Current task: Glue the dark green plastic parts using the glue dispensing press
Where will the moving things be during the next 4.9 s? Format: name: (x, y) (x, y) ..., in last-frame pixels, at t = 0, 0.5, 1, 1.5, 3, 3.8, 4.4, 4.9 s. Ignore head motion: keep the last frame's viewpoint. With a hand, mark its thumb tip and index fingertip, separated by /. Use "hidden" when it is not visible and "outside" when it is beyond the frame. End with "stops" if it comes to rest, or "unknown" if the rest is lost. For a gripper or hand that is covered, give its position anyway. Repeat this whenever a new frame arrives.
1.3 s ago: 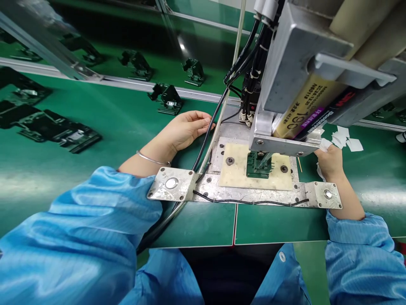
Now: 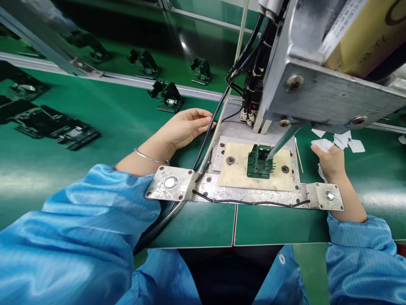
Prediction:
dark green plastic part: (260, 161) (260, 162) (247, 212) outside hidden hidden hidden hidden
dark green plastic part: (200, 70) (200, 70) (200, 70) (200, 70) hidden hidden (260, 160) (260, 166)
white wiping cloth: (322, 146) (321, 146) (334, 146) (272, 271) (327, 153) (331, 152) (332, 152) (335, 178)
left hand: (215, 122)/(210, 117) (256, 181)/(259, 148) (259, 194)/(261, 193) (262, 257)/(248, 272) unknown
right hand: (312, 147)/(314, 149) (311, 146)/(313, 146) (323, 147)/(323, 150) unknown

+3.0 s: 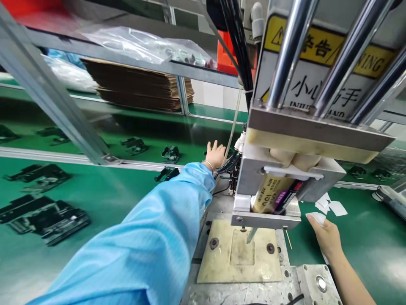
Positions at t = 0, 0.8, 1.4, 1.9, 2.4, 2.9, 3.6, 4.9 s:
white wiping cloth: (317, 219) (320, 217) (320, 217) (329, 254) (310, 216) (309, 213) (308, 213) hidden
right hand: (308, 218)/(309, 223) (311, 216)/(313, 224) (311, 216)/(311, 218) (315, 268)/(316, 259) (301, 218)/(303, 217) (300, 213)/(301, 212) (300, 214)/(301, 213) unknown

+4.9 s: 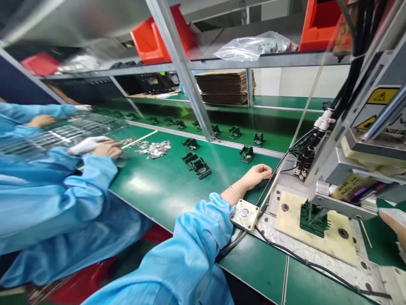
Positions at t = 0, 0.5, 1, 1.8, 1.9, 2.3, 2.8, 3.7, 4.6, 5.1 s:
white wiping cloth: hidden hidden (400, 215) (396, 212) (396, 211) (397, 211) (398, 212) (397, 212) (385, 212) (384, 211)
left hand: (272, 171)/(271, 172) (273, 172)/(272, 173) (275, 171)/(272, 171) (276, 172)/(271, 169) (277, 172)/(271, 169) (276, 174)/(271, 169) (276, 173)/(271, 169) (308, 226)/(311, 191) unknown

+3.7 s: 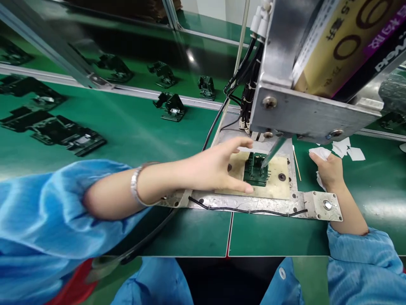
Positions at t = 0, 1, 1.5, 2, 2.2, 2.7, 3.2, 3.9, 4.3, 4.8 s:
dark green plastic part: (206, 86) hidden hidden (188, 154) (235, 198) (255, 168) (255, 166) (256, 172) stops
white wiping cloth: (320, 153) (313, 155) (312, 154) (314, 153) (314, 154) (319, 153) (344, 166) (334, 192) (327, 157) (320, 158)
right hand: (310, 153)/(311, 152) (305, 154)/(303, 156) (305, 153)/(302, 155) (306, 153)/(305, 155) (307, 153)/(305, 153) (311, 152)/(310, 153) (329, 165)/(326, 164) (320, 197)/(320, 195) (316, 156)/(327, 170) (309, 157)/(318, 168)

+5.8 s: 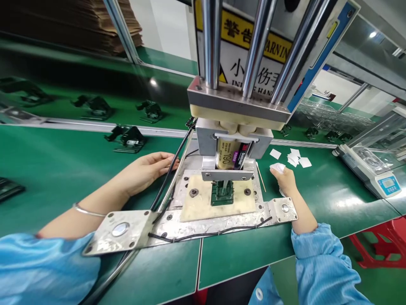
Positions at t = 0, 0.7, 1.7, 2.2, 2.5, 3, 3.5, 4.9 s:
left hand: (176, 158)/(170, 160) (177, 159)/(175, 161) (181, 160)/(176, 161) (180, 162)/(176, 161) (180, 162)/(176, 161) (182, 161)/(177, 162) (181, 161)/(177, 161) (225, 201)/(223, 181)

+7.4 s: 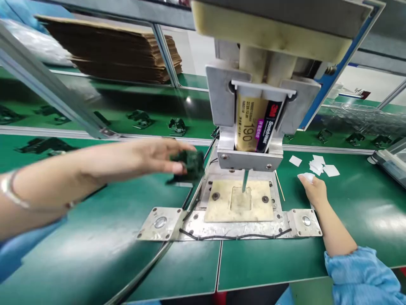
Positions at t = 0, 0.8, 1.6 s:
dark green plastic part: (188, 165) (242, 196) (242, 196)
white wiping cloth: (307, 177) (311, 185) (302, 176)
left hand: (193, 181)/(203, 166) (224, 208)/(222, 173) (206, 164)/(201, 166)
right hand: (299, 176)/(301, 185) (303, 186)/(303, 190) (294, 175)/(297, 181)

